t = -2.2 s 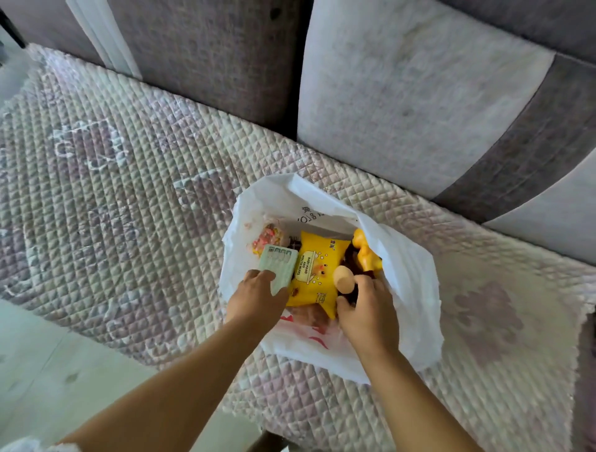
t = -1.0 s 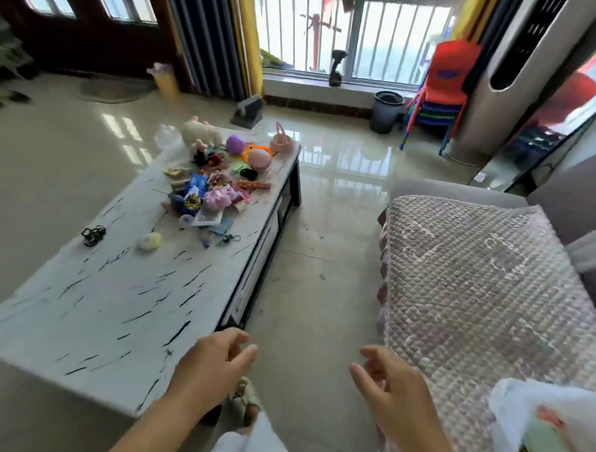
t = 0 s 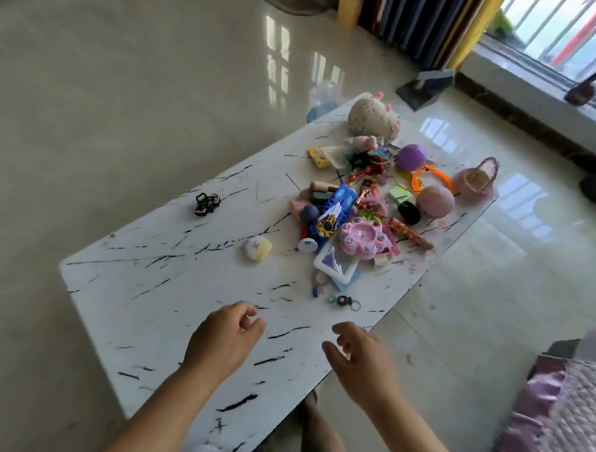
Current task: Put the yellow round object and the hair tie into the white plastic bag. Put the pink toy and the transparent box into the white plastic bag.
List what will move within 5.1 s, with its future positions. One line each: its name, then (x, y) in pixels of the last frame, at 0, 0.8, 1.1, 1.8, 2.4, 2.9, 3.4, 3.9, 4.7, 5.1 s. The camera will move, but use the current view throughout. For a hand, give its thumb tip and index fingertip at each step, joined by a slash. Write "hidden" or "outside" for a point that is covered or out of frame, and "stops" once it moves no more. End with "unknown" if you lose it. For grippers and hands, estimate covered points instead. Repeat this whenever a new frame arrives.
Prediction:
yellow and white round object: (258, 248) (262, 245) (228, 249) (197, 259) (226, 281) (425, 395) outside outside outside outside
black and pink heart hair clip: (207, 203) (207, 203) (207, 203) (218, 228) (282, 275) outside outside outside outside hidden
left hand: (263, 316)/(257, 308) (267, 255)/(258, 232) (236, 257)/(221, 236) (208, 267)/(190, 246) (241, 298)/(229, 256) (410, 407)/(427, 345) outside outside outside outside
right hand: (324, 339)/(328, 324) (269, 242)/(272, 234) (243, 230)/(244, 222) (216, 236)/(213, 223) (266, 286)/(279, 265) outside/(500, 442) outside outside outside outside

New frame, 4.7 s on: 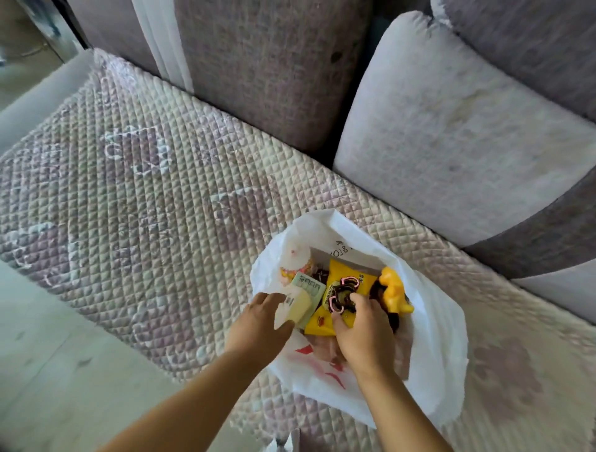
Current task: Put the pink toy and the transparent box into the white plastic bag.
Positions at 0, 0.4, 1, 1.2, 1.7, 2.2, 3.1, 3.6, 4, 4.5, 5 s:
yellow and white round object: (293, 306) (232, 342) hidden hidden hidden hidden hidden hidden hidden hidden hidden
left hand: (293, 314)/(286, 287) (125, 402)/(133, 384) unknown
right hand: (335, 306)/(349, 292) (173, 385)/(193, 356) outside unknown

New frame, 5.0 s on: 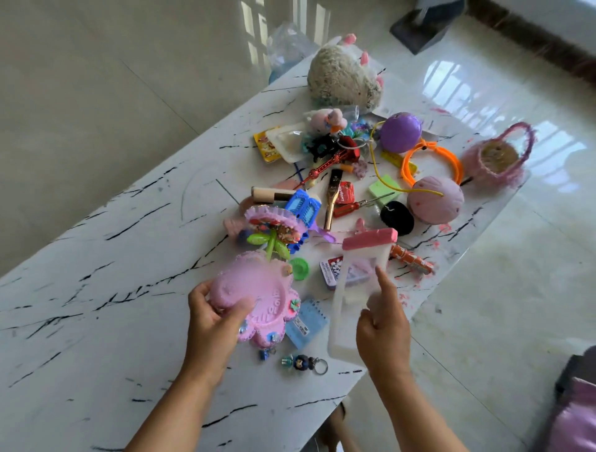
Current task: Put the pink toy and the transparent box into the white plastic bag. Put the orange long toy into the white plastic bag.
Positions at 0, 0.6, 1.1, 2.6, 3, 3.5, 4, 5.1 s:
pink flower-shaped toy: (258, 294) (299, 282) (309, 277) (358, 345) outside outside outside outside
transparent box with pink top: (360, 293) (357, 289) (360, 284) outside outside outside hidden outside
left hand: (250, 300)/(225, 284) (297, 283)/(276, 267) (306, 277)/(289, 259) (364, 357)/(335, 312) outside outside unknown
right hand: (370, 317)/(376, 267) (357, 271)/(375, 268) (364, 276)/(375, 271) outside outside unknown

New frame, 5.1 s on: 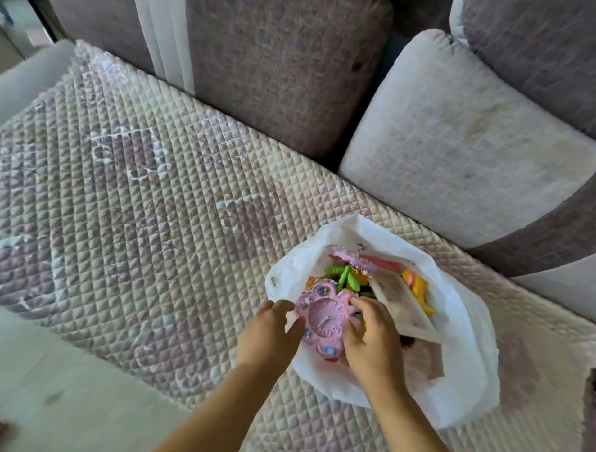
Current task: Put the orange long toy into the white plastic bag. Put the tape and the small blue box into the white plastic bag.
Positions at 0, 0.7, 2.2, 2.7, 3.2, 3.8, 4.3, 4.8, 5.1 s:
orange patterned tube toy: outside outside outside outside (54, 432) (396, 334) (373, 316) (295, 438) hidden
left hand: (301, 311)/(294, 296) outside outside outside outside (243, 378)/(243, 377) (240, 357)/(239, 353) outside outside
right hand: (345, 321)/(348, 299) outside/(11, 430) outside/(7, 441) outside (91, 442)/(108, 432) (383, 346)/(396, 348) (365, 334)/(381, 324) outside outside

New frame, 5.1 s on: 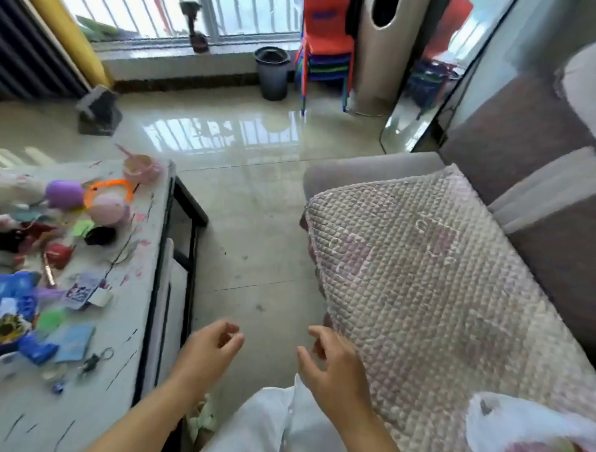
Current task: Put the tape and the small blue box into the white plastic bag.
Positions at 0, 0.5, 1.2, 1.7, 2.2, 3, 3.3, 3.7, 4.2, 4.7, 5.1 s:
small roll of tape: (51, 372) (51, 372) (51, 372) (51, 372) (51, 372) (32, 386) (11, 348) (100, 285) (328, 382) outside outside
small flat light blue box: (74, 343) (74, 343) (74, 343) (70, 344) (86, 348) (78, 331) (67, 306) (183, 289) outside outside outside
left hand: (244, 334)/(242, 331) (14, 365)/(16, 365) (8, 363)/(11, 364) (60, 371)/(29, 379) (56, 384)/(35, 383) (30, 401)/(34, 392) (9, 363)/(11, 356) (100, 300)/(92, 303) (313, 402)/(318, 406) outside outside
right hand: (297, 343)/(303, 325) (92, 317)/(99, 299) (48, 319)/(55, 309) (66, 344)/(58, 335) (83, 347)/(61, 337) (57, 348)/(62, 317) (34, 325)/(55, 286) (155, 295)/(189, 259) outside outside outside

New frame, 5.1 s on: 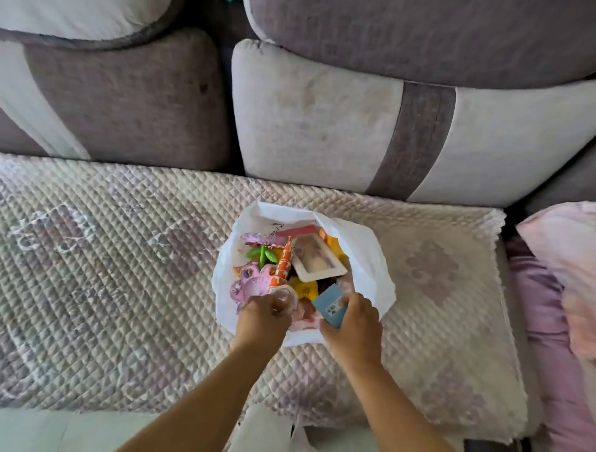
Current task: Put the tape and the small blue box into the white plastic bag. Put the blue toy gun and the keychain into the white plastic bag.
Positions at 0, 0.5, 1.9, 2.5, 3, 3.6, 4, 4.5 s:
small roll of tape: (283, 300) (302, 261) hidden hidden hidden hidden hidden hidden
small flat light blue box: (332, 305) (320, 296) hidden hidden hidden hidden hidden hidden
left hand: (286, 310)/(288, 308) (302, 273)/(302, 264) outside unknown
right hand: (321, 316)/(343, 297) (320, 303)/(346, 284) outside outside outside outside outside outside

